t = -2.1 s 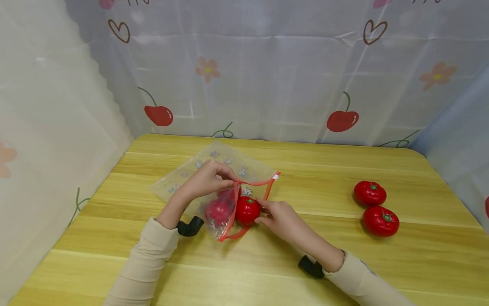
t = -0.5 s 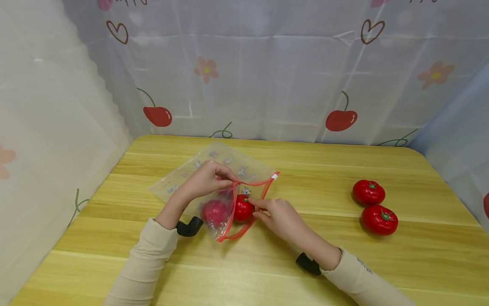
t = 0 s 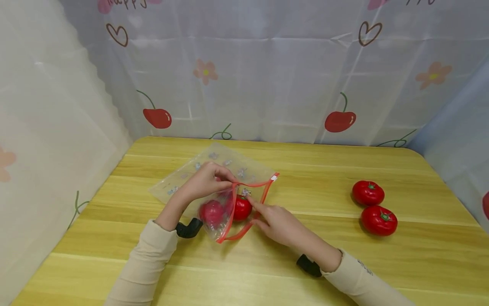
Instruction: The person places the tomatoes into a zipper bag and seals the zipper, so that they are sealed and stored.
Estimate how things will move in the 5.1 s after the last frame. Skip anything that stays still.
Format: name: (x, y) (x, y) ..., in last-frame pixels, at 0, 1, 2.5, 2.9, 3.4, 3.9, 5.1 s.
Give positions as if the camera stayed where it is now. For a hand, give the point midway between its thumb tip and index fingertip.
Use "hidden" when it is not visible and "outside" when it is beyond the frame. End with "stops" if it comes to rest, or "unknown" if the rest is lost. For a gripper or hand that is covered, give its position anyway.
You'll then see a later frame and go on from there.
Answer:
right hand: (251, 210) (249, 207) (242, 213) (245, 211) (262, 212) (312, 203) (382, 218)

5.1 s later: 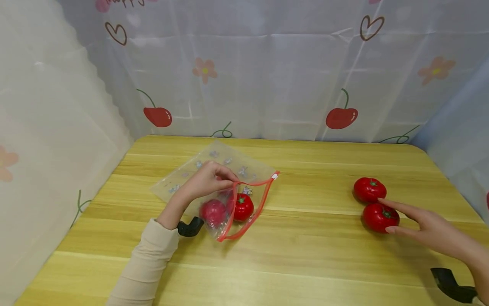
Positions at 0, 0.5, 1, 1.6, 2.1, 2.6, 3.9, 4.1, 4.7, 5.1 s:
red tomato: (380, 218) (380, 218) (380, 218) (378, 217) (371, 220) (344, 213) (266, 215) (262, 215) (255, 211) (254, 209)
right hand: (384, 216) (388, 218) (386, 219) (382, 219) (372, 221) (347, 214) (266, 215) (262, 215) (256, 211) (254, 208)

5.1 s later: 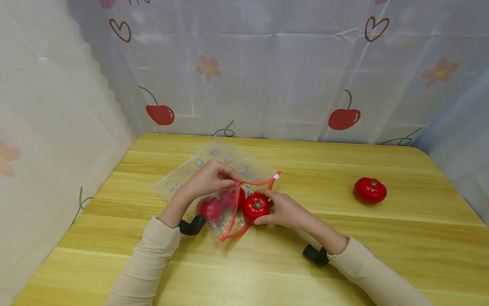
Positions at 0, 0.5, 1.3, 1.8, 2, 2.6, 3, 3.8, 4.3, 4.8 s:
right hand: (256, 207) (262, 204) (258, 203) (258, 202) (260, 201) (271, 199) (297, 190) (363, 167) (377, 167) (371, 176)

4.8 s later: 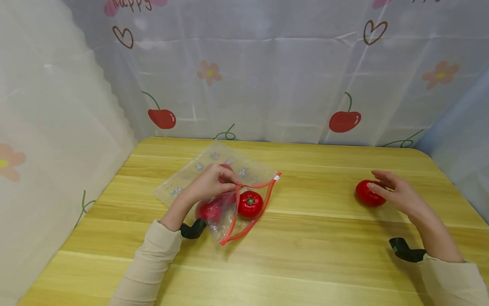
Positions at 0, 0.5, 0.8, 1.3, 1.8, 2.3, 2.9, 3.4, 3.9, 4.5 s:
red tomato: (371, 193) (371, 192) (371, 192) (369, 192) (367, 192) (365, 193) (355, 188) (339, 191) (315, 201) (278, 217)
right hand: (372, 178) (373, 183) (373, 184) (369, 188) (366, 187) (362, 187) (353, 184) (338, 187) (314, 198) (277, 216)

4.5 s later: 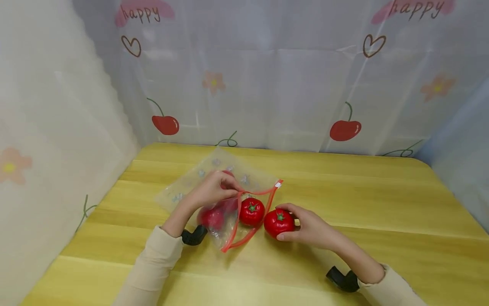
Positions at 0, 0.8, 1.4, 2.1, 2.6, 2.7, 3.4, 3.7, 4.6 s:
red tomato: (280, 223) (261, 221) (257, 219) (251, 219) (246, 215) stops
right hand: (278, 222) (260, 221) (258, 217) (259, 217) (253, 213) (252, 213) (261, 211) (279, 203) (239, 243)

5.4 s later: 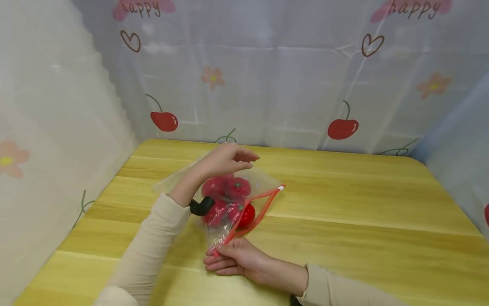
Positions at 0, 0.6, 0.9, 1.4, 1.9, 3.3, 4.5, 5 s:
clear zipper bag with red seal: (222, 200) (223, 202) (218, 210) (230, 227) (259, 212) (269, 182) (262, 184) (263, 185)
red tomato: (222, 215) (226, 219) (226, 223) (249, 236) (286, 236) (304, 224) (295, 224) (295, 224)
red tomato: (238, 189) (242, 191) (245, 195) (243, 212) (252, 224) (262, 218) (248, 222) (248, 222)
red tomato: (242, 215) (244, 216) (252, 217) (265, 212) (276, 212) (292, 203) (284, 207) (287, 206)
red tomato: (209, 213) (214, 221) (213, 215) (222, 226) (254, 243) (273, 221) (267, 220) (268, 220)
red tomato: (217, 185) (222, 178) (226, 189) (217, 216) (229, 241) (244, 232) (229, 233) (229, 233)
left hand: (258, 166) (278, 187) (268, 178) (250, 167) (226, 150) (213, 138) (209, 145) (206, 144)
right hand: (211, 251) (217, 259) (240, 265) (293, 251) (338, 199) (314, 128) (218, 147) (241, 148)

